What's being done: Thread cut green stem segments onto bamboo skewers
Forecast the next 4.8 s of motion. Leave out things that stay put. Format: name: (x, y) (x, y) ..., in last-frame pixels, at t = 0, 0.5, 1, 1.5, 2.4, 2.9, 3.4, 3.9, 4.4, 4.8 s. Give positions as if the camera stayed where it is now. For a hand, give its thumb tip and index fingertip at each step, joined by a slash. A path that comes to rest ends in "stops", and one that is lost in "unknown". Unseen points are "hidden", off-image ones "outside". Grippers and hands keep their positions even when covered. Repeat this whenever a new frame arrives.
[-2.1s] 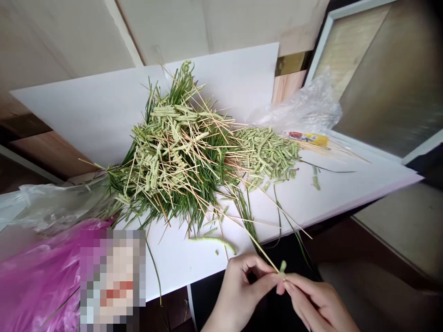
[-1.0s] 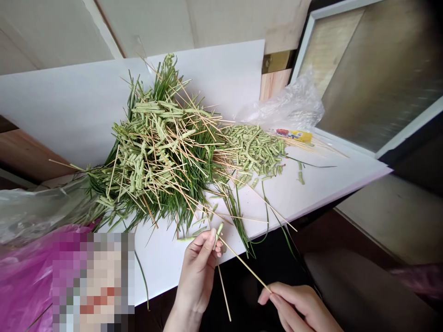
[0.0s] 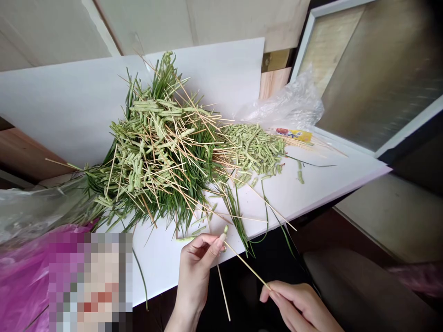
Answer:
short green stem segment: (224, 232) (226, 233) (226, 235) (224, 238) (219, 242) (220, 243) (220, 243) (222, 245) (223, 241) (224, 242)
short green stem segment: hidden hidden hidden (201, 236) (212, 241) (214, 241) (214, 241) (218, 241) stops
left hand: (223, 239)/(222, 244) (225, 239)/(225, 246) (195, 232)/(197, 228) (201, 236)/(200, 235) (213, 237)/(213, 241) (217, 239)/(214, 248) (216, 237)/(213, 246) (221, 239)/(218, 247) (222, 246)/(219, 244) (224, 248)/(220, 248)

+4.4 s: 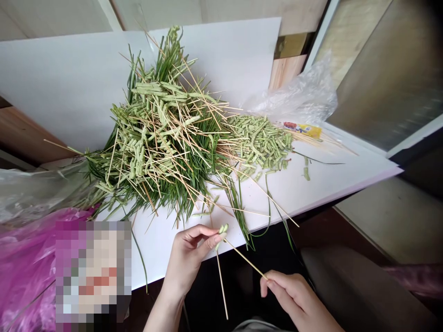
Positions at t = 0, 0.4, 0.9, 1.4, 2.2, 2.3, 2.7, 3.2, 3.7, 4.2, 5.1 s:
bamboo skewer: (246, 260) (248, 255) (252, 271) (246, 253) (245, 254) (244, 256) (245, 258) (245, 260) (245, 260) (247, 259) hidden
short green stem segment: (224, 232) (225, 233) (230, 242) (227, 229) (228, 233) (226, 234) (227, 235) (225, 237) (225, 237) (226, 237) hidden
short green stem segment: (221, 231) (221, 233) (227, 240) (224, 227) (225, 231) (224, 231) (224, 233) (223, 235) (222, 234) (223, 234) hidden
short green stem segment: hidden hidden hidden hidden (200, 223) (201, 224) (205, 217) (218, 235) (218, 232) (219, 231) hidden
left hand: (223, 237)/(220, 236) (225, 239)/(221, 239) (229, 247)/(223, 245) (211, 225)/(215, 222) (200, 226)/(201, 223) (200, 226)/(201, 225) (203, 224)/(205, 221) (217, 234)/(219, 231) (219, 235)/(218, 234) (221, 236)/(219, 239) (169, 223)/(182, 226)
right hand: (266, 277)/(267, 301) (274, 275)/(265, 281) (272, 286)/(276, 317) (264, 276)/(257, 296) (264, 277)/(256, 295) (263, 278)/(255, 295) (264, 281)/(256, 299) (264, 284)/(256, 299) (266, 283)/(258, 294) (268, 281)/(261, 293) unknown

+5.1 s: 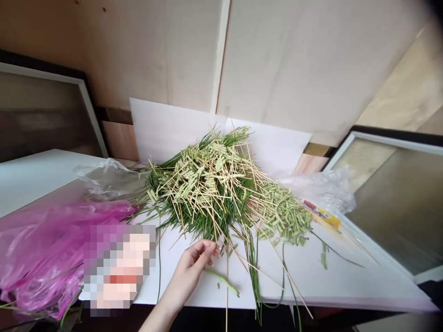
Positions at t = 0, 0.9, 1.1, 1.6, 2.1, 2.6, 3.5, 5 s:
long curved green stem: (221, 278) (221, 278) (221, 278) (221, 278) (221, 276) (229, 287) (248, 311) (240, 291)

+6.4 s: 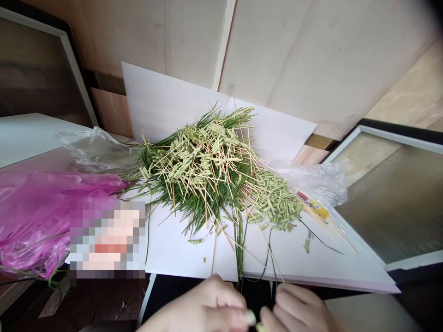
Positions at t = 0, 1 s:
long curved green stem: (260, 326) (209, 233)
left hand: (250, 302)/(224, 322) (191, 221)/(191, 217)
right hand: (271, 310)/(275, 323) (205, 235)/(203, 220)

